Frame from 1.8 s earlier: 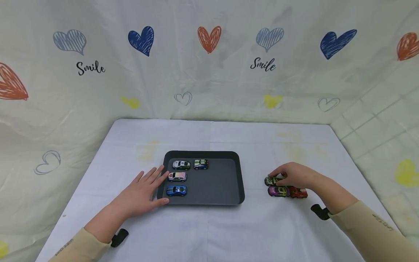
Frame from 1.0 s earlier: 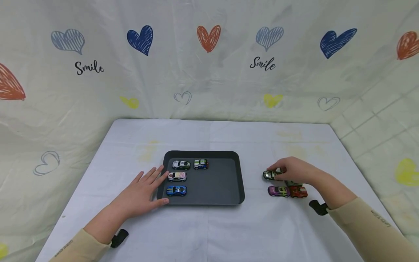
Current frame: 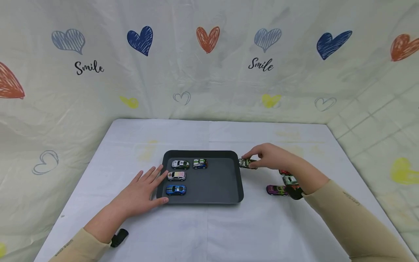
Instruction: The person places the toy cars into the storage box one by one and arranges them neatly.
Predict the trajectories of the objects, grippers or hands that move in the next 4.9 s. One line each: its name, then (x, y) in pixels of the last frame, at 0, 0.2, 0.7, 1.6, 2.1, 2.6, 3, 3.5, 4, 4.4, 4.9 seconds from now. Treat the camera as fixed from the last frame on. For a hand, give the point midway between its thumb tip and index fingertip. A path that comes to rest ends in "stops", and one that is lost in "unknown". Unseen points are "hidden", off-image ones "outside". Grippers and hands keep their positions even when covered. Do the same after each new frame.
green camouflage toy car: (247, 164) (238, 163) (217, 165) (202, 174) stops
right hand: (251, 164) (242, 164) (218, 166) (203, 176) (203, 175) (204, 173) (207, 170) (228, 167) (260, 175) (278, 184) (281, 190)

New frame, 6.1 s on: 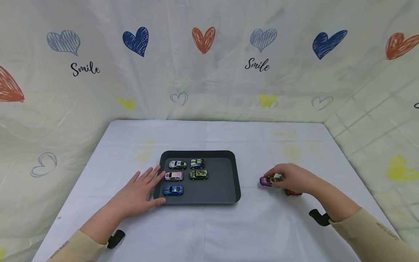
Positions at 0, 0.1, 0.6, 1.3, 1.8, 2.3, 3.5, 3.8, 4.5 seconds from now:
purple toy car: (270, 182) (267, 180) (245, 171) (207, 177) (198, 187) stops
right hand: (274, 182) (271, 180) (248, 172) (209, 179) (200, 189) (200, 191) (213, 172) (231, 166) (285, 167)

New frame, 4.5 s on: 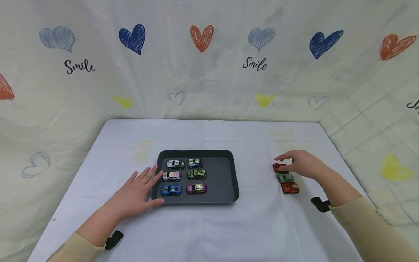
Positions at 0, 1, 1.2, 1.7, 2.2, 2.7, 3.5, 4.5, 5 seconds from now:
red and black toy car: (280, 167) (281, 168) (281, 167) (279, 164) (273, 161) (248, 154) (221, 159) (219, 162) (219, 162)
right hand: (282, 166) (285, 169) (285, 169) (284, 165) (278, 162) (253, 156) (225, 160) stops

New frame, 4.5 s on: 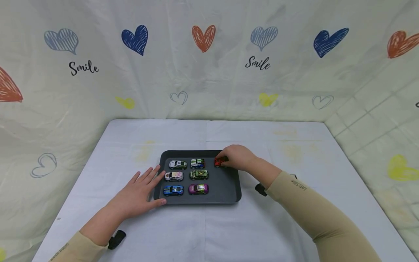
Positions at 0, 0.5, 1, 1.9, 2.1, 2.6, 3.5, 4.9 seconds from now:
mint green toy car: (289, 179) (289, 179) (289, 179) (289, 179) (289, 179) (289, 179) (286, 174) (227, 166)
right hand: (224, 163) (224, 160) (234, 159) (279, 174) (287, 176) (294, 180) (291, 176) (230, 168)

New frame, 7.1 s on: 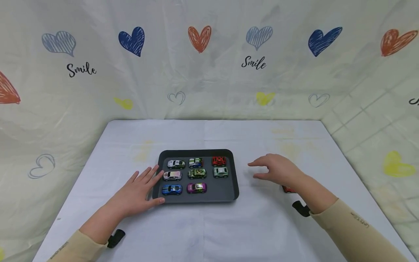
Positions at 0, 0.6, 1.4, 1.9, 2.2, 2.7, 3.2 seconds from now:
orange-red toy car: (288, 189) (288, 189) (290, 186) (288, 183) (276, 178) (240, 172) (226, 178)
right hand: (258, 172) (287, 182) (297, 189) (295, 185) (284, 180) (246, 174) (230, 180)

